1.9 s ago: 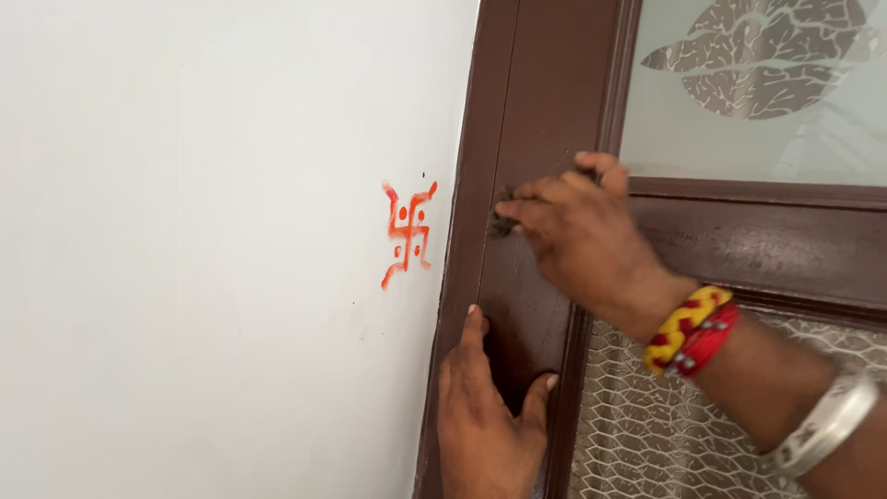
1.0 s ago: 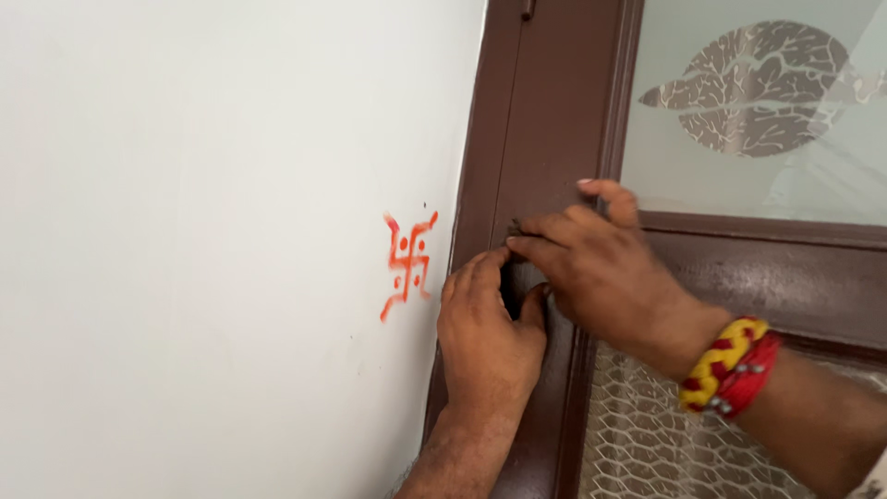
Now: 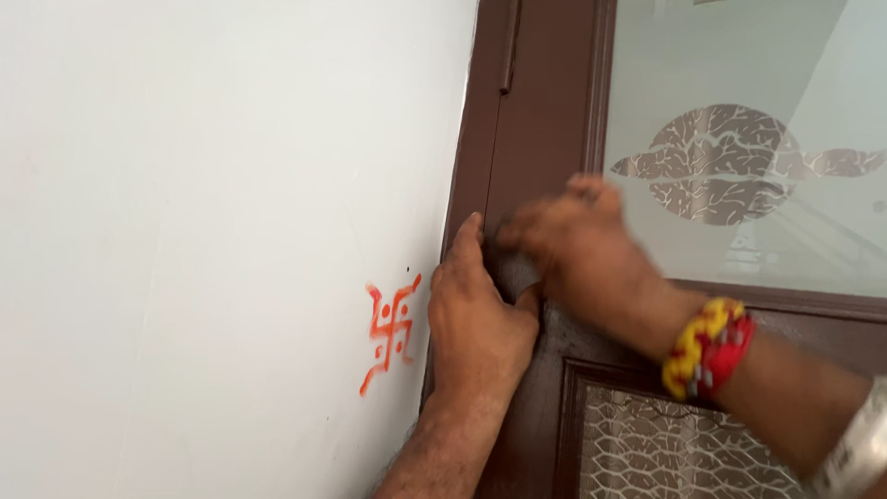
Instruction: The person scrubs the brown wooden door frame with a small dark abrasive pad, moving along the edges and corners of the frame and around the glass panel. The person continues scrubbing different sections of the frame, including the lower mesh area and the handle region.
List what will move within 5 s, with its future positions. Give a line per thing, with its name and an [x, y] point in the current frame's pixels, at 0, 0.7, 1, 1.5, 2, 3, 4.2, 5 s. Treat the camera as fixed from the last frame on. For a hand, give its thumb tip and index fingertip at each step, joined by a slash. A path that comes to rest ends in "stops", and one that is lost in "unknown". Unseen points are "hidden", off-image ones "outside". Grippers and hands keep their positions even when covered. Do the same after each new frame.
small dark abrasive pad: [499, 236] [505, 201] [508, 167] [504, 147] [500, 138] [532, 75] [532, 49] outside
left hand: [538, 293]/[472, 219] [546, 256]/[481, 178] [555, 263]/[480, 188] [552, 210]/[485, 143] [552, 210]/[478, 138] [568, 188]/[486, 96] [577, 106]/[533, 62] [594, 87]/[552, 72]
right hand: [540, 252]/[509, 234] [536, 220]/[508, 199] [528, 180]/[513, 169] [526, 163]/[504, 144] [518, 158]/[497, 143] [547, 84]/[536, 73] [563, 55]/[542, 44] outside

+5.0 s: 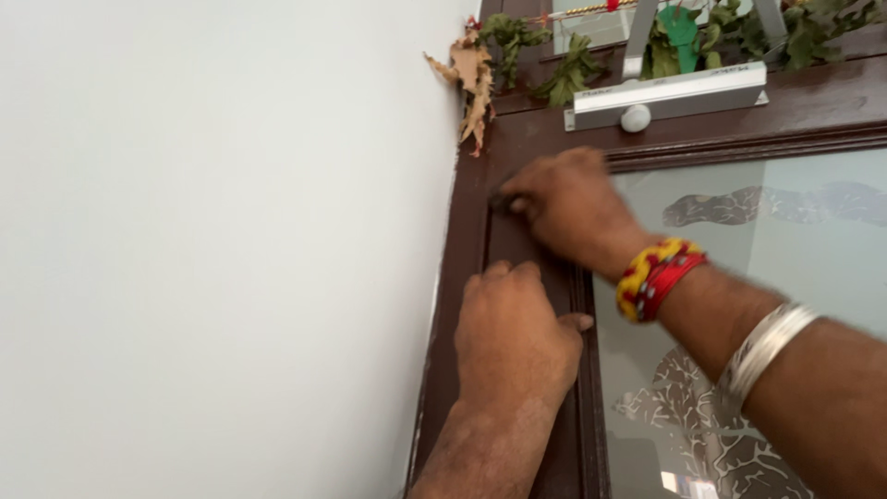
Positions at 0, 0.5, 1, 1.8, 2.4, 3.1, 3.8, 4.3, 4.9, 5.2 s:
small dark abrasive pad: [500, 202] [491, 181] [506, 153] [518, 161] [515, 214] [549, 290] [550, 384] outside outside outside
left hand: [587, 328]/[535, 301] [576, 331]/[570, 301] [580, 331]/[564, 295] [581, 321]/[564, 284] [572, 297]/[532, 254] [562, 370]/[523, 298] [550, 463]/[525, 384] outside/[523, 437] outside outside
right hand: [520, 200]/[507, 194] [513, 174]/[501, 170] [525, 158]/[513, 159] [529, 164]/[518, 153] [544, 211]/[524, 206] [569, 292]/[553, 282] [578, 393]/[551, 367] outside outside outside

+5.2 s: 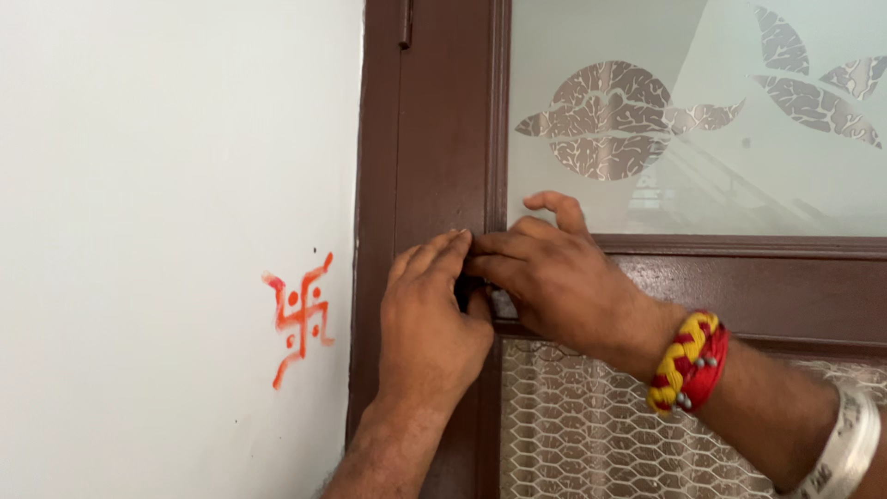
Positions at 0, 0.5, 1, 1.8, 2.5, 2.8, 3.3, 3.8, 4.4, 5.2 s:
small dark abrasive pad: [468, 263] [514, 233] [494, 185] [482, 143] [482, 36] [493, 72] [495, 32] outside outside outside
left hand: [467, 291]/[462, 232] [482, 292]/[463, 247] [477, 184]/[473, 138] [476, 194]/[454, 122] [497, 151]/[482, 113] [497, 88]/[491, 58] [510, 60]/outside outside outside outside
right hand: [503, 292]/[466, 271] [537, 260]/[522, 230] [508, 201]/[498, 181] [497, 161]/[487, 140] [503, 32]/[494, 14] [503, 59]/[490, 46] [513, 40]/[496, 22] [570, 9]/outside outside outside

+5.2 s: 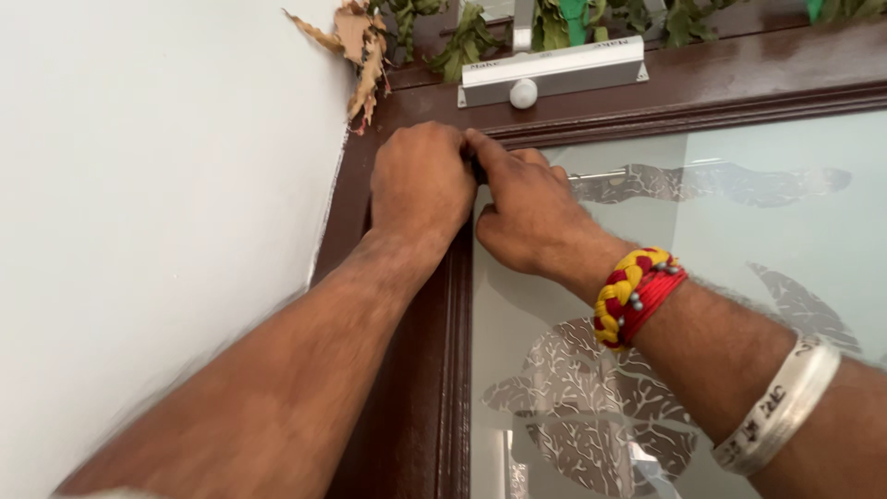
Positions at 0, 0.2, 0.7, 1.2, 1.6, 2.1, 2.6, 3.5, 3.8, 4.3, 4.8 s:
small dark abrasive pad: [475, 164] [478, 148] [485, 166] [486, 184] [482, 212] [486, 318] [478, 398] outside outside outside outside
left hand: [457, 155]/[458, 161] [462, 136]/[467, 138] [467, 159]/[470, 157] [465, 176]/[462, 168] [470, 210]/[463, 199] [463, 322]/[462, 309] [451, 403]/[451, 385] outside outside outside outside
right hand: [497, 215]/[477, 127] [505, 208]/[487, 120] [511, 204]/[481, 123] [516, 216]/[487, 139] [521, 227]/[485, 143] [480, 324]/[475, 228] [499, 422]/[468, 301] outside/[448, 474] outside outside outside

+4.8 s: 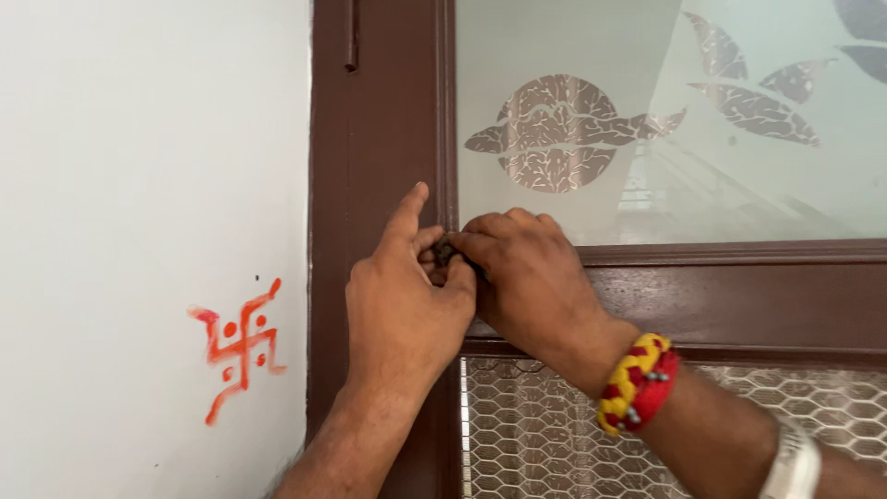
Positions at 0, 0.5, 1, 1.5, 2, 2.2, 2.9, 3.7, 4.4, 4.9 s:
small dark abrasive pad: [445, 252] [460, 250] [513, 247] [566, 243] [619, 239] [704, 243] [639, 233] [871, 239] outside [861, 229]
left hand: [454, 266]/[419, 195] [459, 258]/[458, 210] [481, 274]/[494, 226] [548, 282]/[548, 234] [602, 289]/[589, 239] [596, 292]/[584, 240] [600, 301]/[592, 241] [616, 310]/[620, 252] [813, 291]/[797, 220] [798, 306]/[783, 240]
right hand: [474, 275]/[457, 242] [486, 276]/[464, 245] [519, 283]/[502, 252] [582, 291]/[571, 253] [654, 294]/[631, 256] [746, 282]/[698, 239] [647, 290]/[634, 244] [881, 275]/[862, 229] outside [886, 277]/[872, 226]

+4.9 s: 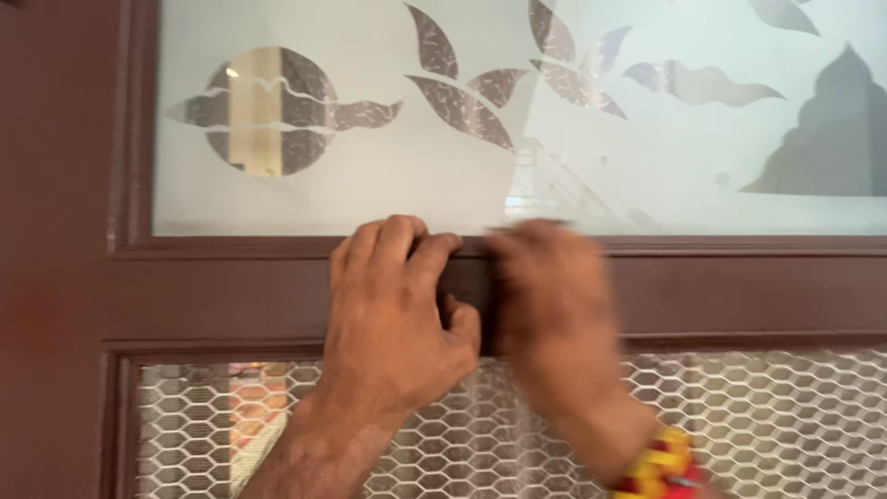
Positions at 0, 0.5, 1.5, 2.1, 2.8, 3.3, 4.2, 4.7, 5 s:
small dark abrasive pad: [502, 233] [568, 239] [634, 239] [653, 233] [763, 231] [782, 232] [815, 233] [842, 234] [860, 235]
left hand: [452, 305]/[445, 241] [501, 299]/[489, 231] [576, 306]/[565, 228] [660, 288]/[645, 212] [700, 296]/[697, 225] [751, 307]/[756, 207] [752, 314]/[755, 232] [808, 304]/[804, 211] [849, 306]/[846, 215]
right hand: [522, 278]/[505, 230] [597, 260]/[572, 224] [666, 285]/[646, 247] [662, 286]/[667, 241] [789, 271]/[772, 233] [872, 250]/[852, 219] [847, 271]/[823, 238] [881, 266]/[856, 230] outside/[875, 232]

